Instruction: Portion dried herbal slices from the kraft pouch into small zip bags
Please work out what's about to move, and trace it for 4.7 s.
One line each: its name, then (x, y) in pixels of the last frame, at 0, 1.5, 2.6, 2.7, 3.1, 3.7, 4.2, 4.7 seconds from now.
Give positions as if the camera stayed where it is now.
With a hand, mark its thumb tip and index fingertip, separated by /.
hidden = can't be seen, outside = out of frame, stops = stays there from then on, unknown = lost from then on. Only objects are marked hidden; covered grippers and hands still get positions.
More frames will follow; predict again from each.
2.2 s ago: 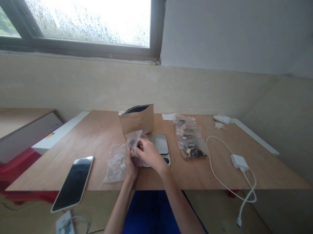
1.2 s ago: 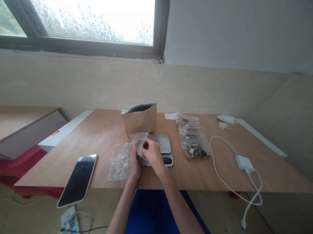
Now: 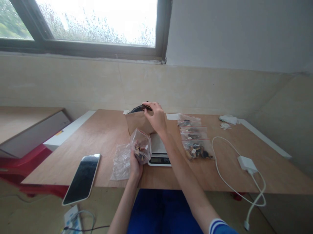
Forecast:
handful of dried herbal slices: hidden (142, 152) (142, 151) (142, 151) (145, 143) (146, 137) (157, 104) (148, 108)
right hand: (146, 109)/(142, 104) (143, 162)/(137, 153) unknown

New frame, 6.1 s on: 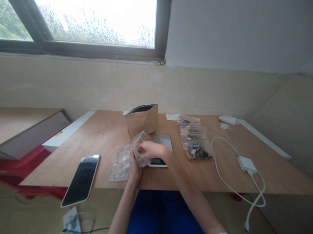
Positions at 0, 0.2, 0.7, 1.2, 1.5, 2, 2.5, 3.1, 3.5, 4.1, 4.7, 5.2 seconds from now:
clear zip bag: (141, 148) (142, 148) (142, 149) (142, 149) (142, 149) (139, 150) (139, 150) (153, 153) (167, 157) (146, 155) (129, 160) (129, 162)
pinch of dried herbal slices: hidden hidden (142, 157) (141, 155) (141, 153) (154, 102) hidden hidden hidden hidden hidden hidden
left hand: (134, 148)/(141, 144) (134, 148)/(141, 144) (135, 148)/(142, 146) (135, 148)/(141, 147) (134, 148)/(140, 146) (134, 147)/(139, 143) (135, 147)/(139, 143) (144, 147)/(148, 144) (161, 145)/(161, 142) (137, 140)/(139, 142) (122, 144)/(121, 145) (135, 156)/(130, 150)
right hand: (142, 156)/(140, 157) (141, 164)/(137, 158) (143, 164)/(138, 156) (142, 163)/(138, 157) (142, 160)/(137, 156) (148, 106)/(150, 100) (147, 109)/(144, 109) (154, 140)/(156, 137) (181, 141)/(172, 144) (152, 165)/(154, 164) (188, 155)/(190, 148) (197, 154)/(195, 151)

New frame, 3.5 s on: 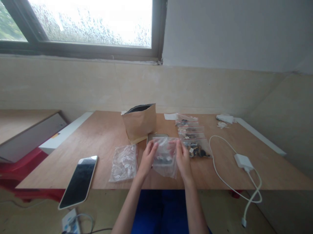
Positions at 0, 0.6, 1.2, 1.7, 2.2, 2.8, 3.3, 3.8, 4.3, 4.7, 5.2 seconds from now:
clear zip bag: (164, 156) (144, 155) (127, 161) (127, 162) hidden hidden hidden hidden hidden hidden hidden
clear zip bag of herbal slices: (196, 148) (196, 148) (196, 148) (195, 148) (184, 151) (158, 154) (157, 157) (163, 154) (157, 156) (155, 157) (159, 160)
left hand: (158, 145)/(159, 142) (135, 140)/(137, 142) (120, 145)/(119, 145) (133, 156)/(128, 150) (145, 154)/(145, 146) (160, 157)/(158, 158) (157, 153)/(157, 161) (147, 154)/(143, 165) (145, 154)/(155, 151) (142, 154)/(152, 148) (149, 154)/(151, 148)
right hand: (178, 140)/(169, 143) (150, 164)/(152, 164) (186, 154)/(188, 147) (194, 153)/(193, 150) (201, 148)/(197, 147) (166, 150)/(166, 149) (159, 156)/(158, 161) (180, 149)/(183, 155) (176, 146)/(174, 152) (163, 156)/(161, 149) (151, 161)/(153, 147)

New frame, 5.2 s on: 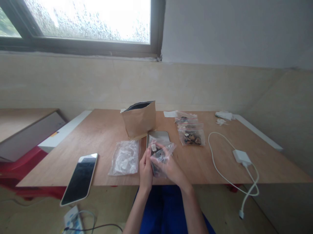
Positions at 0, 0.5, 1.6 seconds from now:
clear zip bag of herbal slices: (159, 156) (147, 149) (137, 144)
left hand: (150, 151)/(152, 144) (139, 145)/(143, 140) (134, 144)/(138, 142)
right hand: (152, 157)/(153, 144) (149, 143)/(147, 143) unknown

